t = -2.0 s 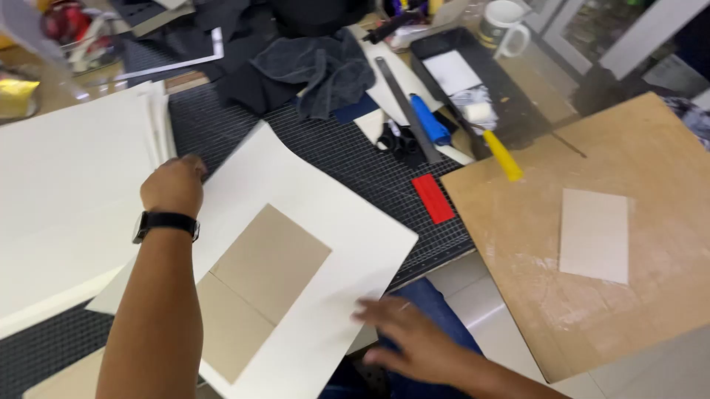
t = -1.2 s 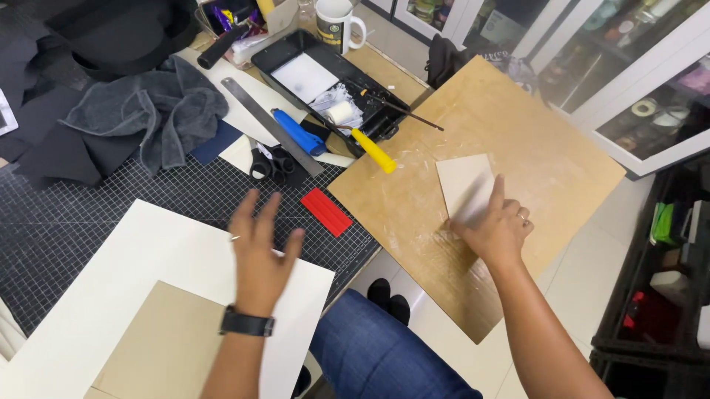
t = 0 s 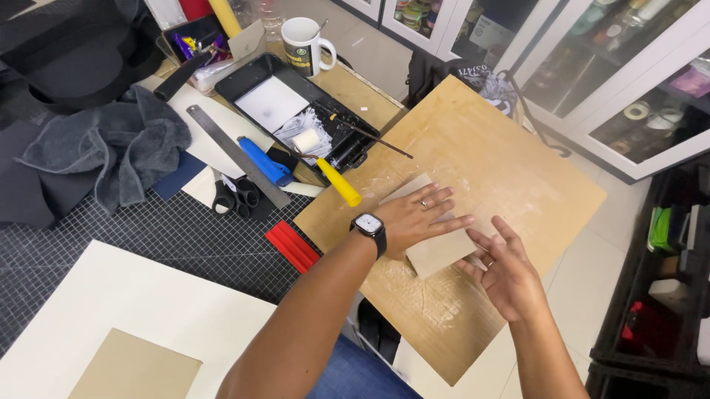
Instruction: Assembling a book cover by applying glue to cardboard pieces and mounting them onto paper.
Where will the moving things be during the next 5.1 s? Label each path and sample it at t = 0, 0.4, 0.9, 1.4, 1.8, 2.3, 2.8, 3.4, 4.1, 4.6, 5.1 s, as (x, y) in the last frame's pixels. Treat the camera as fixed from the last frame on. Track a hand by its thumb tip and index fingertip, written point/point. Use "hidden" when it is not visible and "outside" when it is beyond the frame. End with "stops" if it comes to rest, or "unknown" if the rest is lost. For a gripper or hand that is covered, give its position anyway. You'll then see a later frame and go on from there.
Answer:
small grey-brown cardboard panel: (433, 233) (426, 256) outside outside (81, 374) (125, 341) (121, 344) (124, 344) (126, 344) (133, 339) (134, 339)
left hand: (400, 255)/(469, 220) (429, 302)/(387, 194) outside/(177, 318) outside/(77, 364) (70, 386)/(56, 359) (136, 357)/(126, 334) (138, 355)/(132, 335) (142, 354)/(136, 334) (141, 356)/(134, 335) (148, 351)/(127, 339) (148, 351)/(125, 336)
right hand: (496, 242)/(495, 221) (463, 247)/(453, 247) outside/(263, 332) outside/(148, 367) (142, 385)/(140, 318) (159, 362)/(165, 304) (151, 366)/(161, 307) (153, 367)/(162, 308) (152, 366)/(158, 310) (162, 356)/(160, 309) (168, 356)/(150, 303)

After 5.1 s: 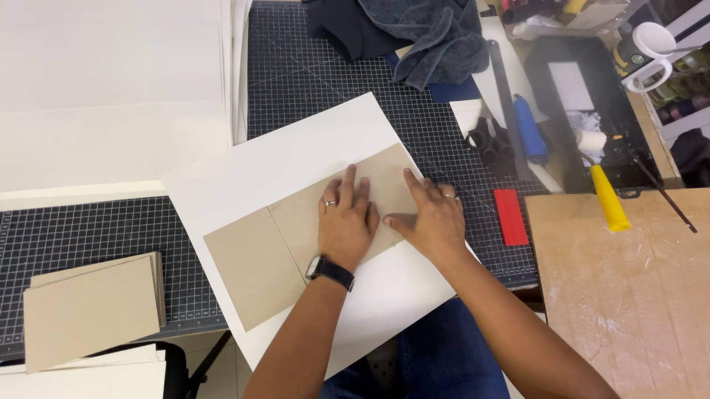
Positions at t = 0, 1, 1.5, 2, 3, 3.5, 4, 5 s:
small grey-brown cardboard panel: (393, 191) (398, 194) (396, 196) (396, 196) (396, 196) (421, 230) hidden hidden
white paper sheet with mounted cardboard: (319, 241) (319, 241) (319, 241) (319, 241) (319, 241) (326, 254) (367, 189) (343, 228)
red plastic squeegee: (510, 217) (510, 217) (510, 217) (510, 217) (510, 217) (510, 217) (510, 217) (407, 218)
left hand: (371, 205)/(365, 181) (386, 222)/(365, 183) (388, 221)/(372, 178) (398, 242)/(373, 180) (421, 288)/(398, 236) (380, 344)/(400, 321) (316, 17)/outside (386, 207)/(372, 177)
right hand: (388, 221)/(406, 173) (423, 190)/(419, 162) (417, 202)/(408, 166) (437, 218)/(403, 161) (441, 220)/(391, 157) (573, 151)/(553, 178) (554, 182)/(564, 168) (415, 222)/(403, 215)

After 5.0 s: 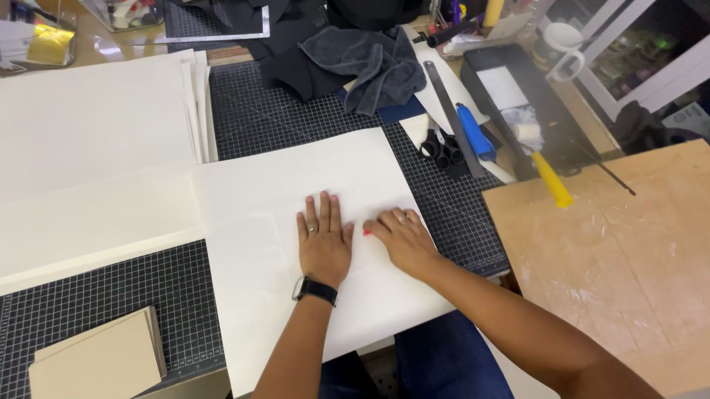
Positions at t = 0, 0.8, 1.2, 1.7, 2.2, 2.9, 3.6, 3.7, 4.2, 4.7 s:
red plastic squeegee: (373, 231) (364, 208) (381, 259) (421, 249) (386, 184) (352, 182) (371, 170) (384, 170) (342, 185) (365, 217)
left hand: (351, 224)/(335, 200) (347, 223)/(334, 199) (349, 223)/(334, 200) (350, 223)/(334, 199) (364, 217)/(348, 192) (351, 221)/(336, 197) (368, 233)/(359, 206) (369, 234)/(360, 206) (368, 233)/(359, 206) (349, 224)/(337, 198)
right hand: (380, 233)/(369, 229) (372, 212)/(362, 206) (390, 264)/(383, 260) (432, 252)/(421, 248) (397, 188)/(385, 182) (358, 182)/(351, 178) (378, 171)/(370, 166) (392, 171)/(384, 165) (350, 195)/(339, 182) (375, 219)/(367, 216)

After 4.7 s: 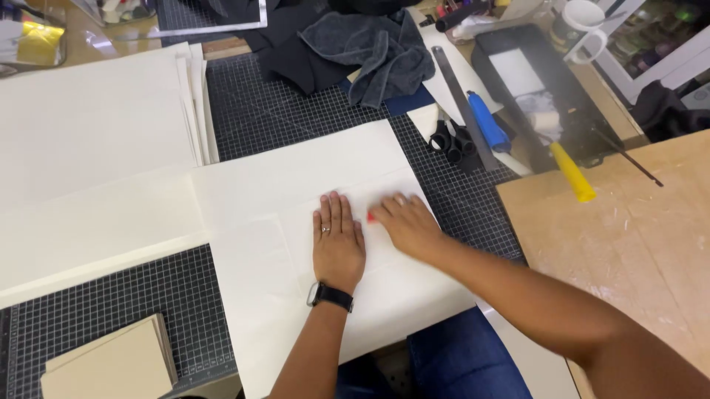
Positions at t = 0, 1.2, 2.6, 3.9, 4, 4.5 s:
red plastic squeegee: (374, 217) (400, 190) (446, 222) (400, 190) (387, 171) (400, 245)
left hand: (358, 225)/(344, 198) (342, 230)/(331, 196) (401, 214)/(379, 188) (400, 229)/(379, 201) (410, 253)/(391, 222) (403, 289)/(385, 254)
right hand: (384, 219)/(376, 216) (407, 204)/(410, 198) (446, 233)/(458, 227) (411, 191)/(404, 189) (401, 171)/(391, 166) (418, 244)/(404, 242)

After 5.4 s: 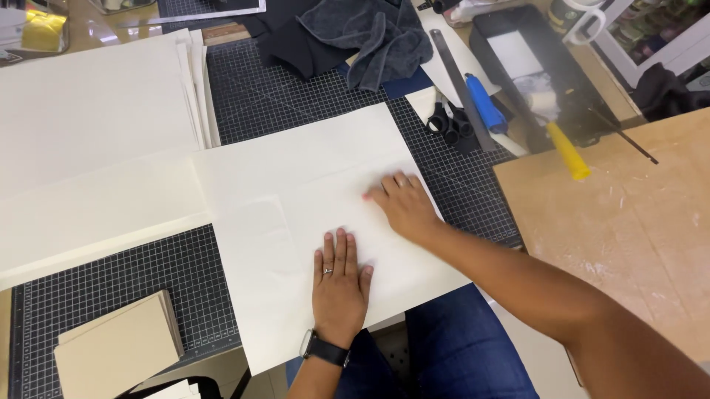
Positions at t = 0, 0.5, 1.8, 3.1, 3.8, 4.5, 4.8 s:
red plastic squeegee: (367, 196) (362, 162) (374, 131) (369, 195) (348, 208) (302, 168) (309, 191)
left hand: (369, 265)/(349, 233) (404, 267)/(385, 232) (402, 291)/(386, 253) (377, 244)/(353, 214) stops
right hand: (388, 198)/(372, 195) (381, 161)/(366, 157) (390, 131)/(380, 124) (387, 192)/(370, 192) (373, 192)/(346, 195) (321, 163)/(303, 162) (339, 209)/(309, 186)

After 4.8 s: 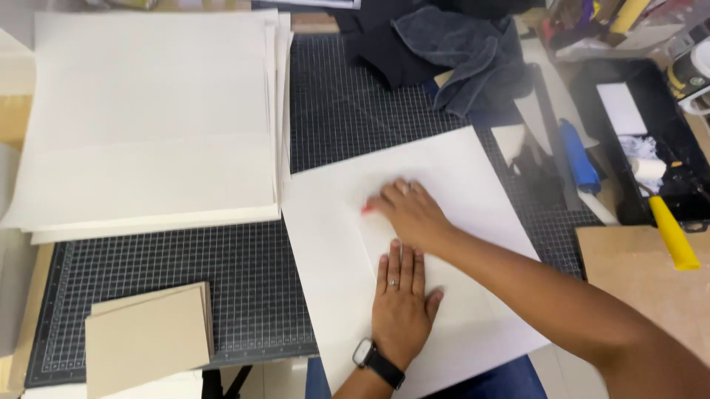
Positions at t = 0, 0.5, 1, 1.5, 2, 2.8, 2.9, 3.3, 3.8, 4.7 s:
red plastic squeegee: (368, 208) (349, 195) (356, 220) (383, 228) (422, 188) (458, 210) (446, 188) (420, 132) (425, 213) (337, 167)
left hand: (443, 288)/(418, 250) (440, 288)/(415, 249) (440, 290)/(418, 255) (439, 292)/(418, 254) (435, 249)/(416, 215) (440, 225)/(430, 198) (440, 225)/(430, 196) (441, 226)/(432, 197) (414, 236)/(395, 203) (415, 234)/(395, 203)
right hand: (396, 235)/(370, 204) (375, 193)/(353, 189) (378, 220)/(361, 216) (394, 237)/(386, 225) (438, 189)/(428, 185) (454, 217)/(467, 225) (442, 195)/(457, 200) (420, 131)/(431, 128) (440, 216)/(437, 212) (349, 169)/(341, 159)

